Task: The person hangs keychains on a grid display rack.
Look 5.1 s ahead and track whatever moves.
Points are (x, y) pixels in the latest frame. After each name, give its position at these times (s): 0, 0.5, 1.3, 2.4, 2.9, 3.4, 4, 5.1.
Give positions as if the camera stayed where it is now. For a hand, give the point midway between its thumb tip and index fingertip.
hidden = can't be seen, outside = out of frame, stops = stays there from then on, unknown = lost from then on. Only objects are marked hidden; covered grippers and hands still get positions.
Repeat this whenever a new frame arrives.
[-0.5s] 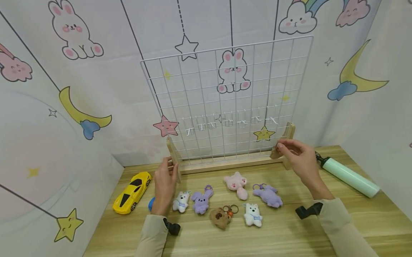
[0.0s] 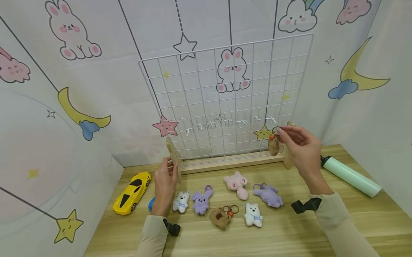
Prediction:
brown capybara plush keychain: (274, 144) (272, 139) (270, 133) stops
purple bunny plush keychain: (270, 196) (270, 196) (270, 196) (271, 202) (272, 201) (273, 196) (262, 165) (253, 140)
right hand: (276, 131) (275, 126) (264, 160) (252, 190) (251, 185) (254, 179) (259, 155) (258, 125)

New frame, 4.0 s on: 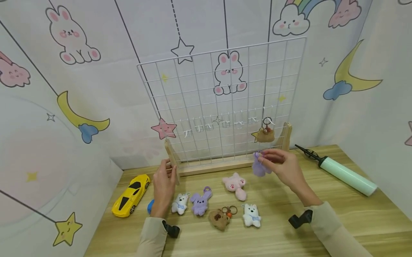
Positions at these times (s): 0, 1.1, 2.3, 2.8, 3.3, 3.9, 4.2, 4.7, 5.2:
purple bunny plush keychain: (259, 166) (249, 142) (254, 132) stops
white bear plush keychain: (252, 216) (252, 216) (252, 216) (252, 216) (252, 216) (251, 217) (253, 216) (263, 197) (260, 175)
right hand: (256, 156) (255, 126) (252, 139) (244, 163) (241, 193) (244, 207) (244, 205) (252, 187) (252, 165)

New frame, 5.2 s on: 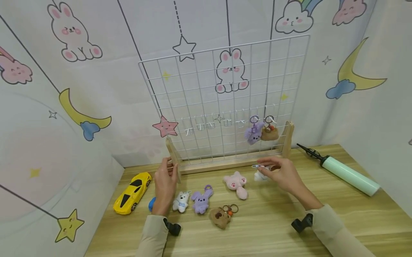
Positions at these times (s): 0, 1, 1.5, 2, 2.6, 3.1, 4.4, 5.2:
white bear plush keychain: (261, 174) (242, 148) (239, 138) (239, 141) (239, 135) stops
pink plush keychain: (236, 183) (236, 183) (236, 183) (236, 183) (236, 183) (236, 183) (248, 189) (251, 176)
right hand: (253, 164) (247, 138) (244, 129) (242, 131) (245, 151) (238, 175) (242, 190) (241, 177)

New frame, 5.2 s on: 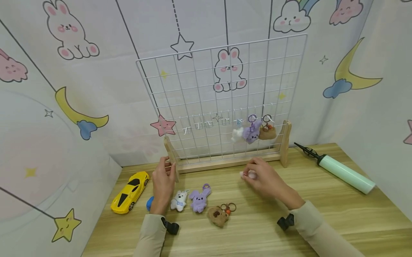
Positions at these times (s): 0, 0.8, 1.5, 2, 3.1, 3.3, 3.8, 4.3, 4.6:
pink plush keychain: (248, 175) (240, 172) (252, 165) (245, 153) (221, 135) (220, 135) (226, 134) stops
right hand: (239, 176) (242, 162) (249, 152) (247, 143) (222, 124) (222, 124) (233, 134) (278, 136) (280, 140)

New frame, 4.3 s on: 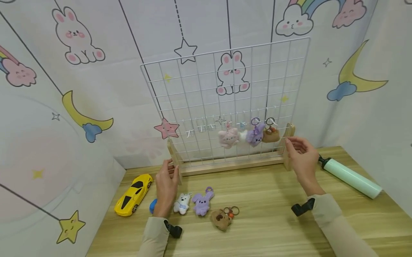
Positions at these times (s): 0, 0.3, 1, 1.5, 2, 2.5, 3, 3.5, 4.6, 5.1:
brown capybara plush keychain: (221, 219) (221, 219) (221, 219) (221, 219) (228, 222) (231, 224) (229, 205) (230, 182) (220, 146) (218, 144)
left hand: (174, 162) (174, 162) (174, 161) (220, 198) (234, 210) (232, 208) (229, 191) (221, 173) (212, 133) (208, 132)
right hand: (282, 138) (283, 143) (284, 147) stops

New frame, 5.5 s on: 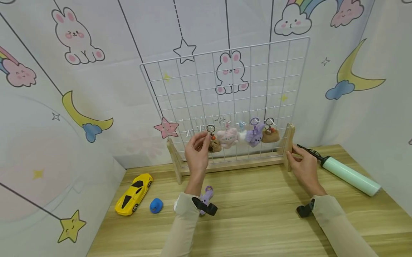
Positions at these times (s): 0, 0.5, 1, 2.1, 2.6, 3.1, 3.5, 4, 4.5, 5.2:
purple bunny plush keychain: (206, 198) (206, 198) (204, 205) (206, 206) (207, 190) (204, 163) (210, 151) (209, 148) (203, 145) (203, 145)
left hand: (206, 135) (203, 156) (204, 186) (204, 185) (203, 172) (197, 147) (197, 137) (194, 135) (188, 142) (184, 174)

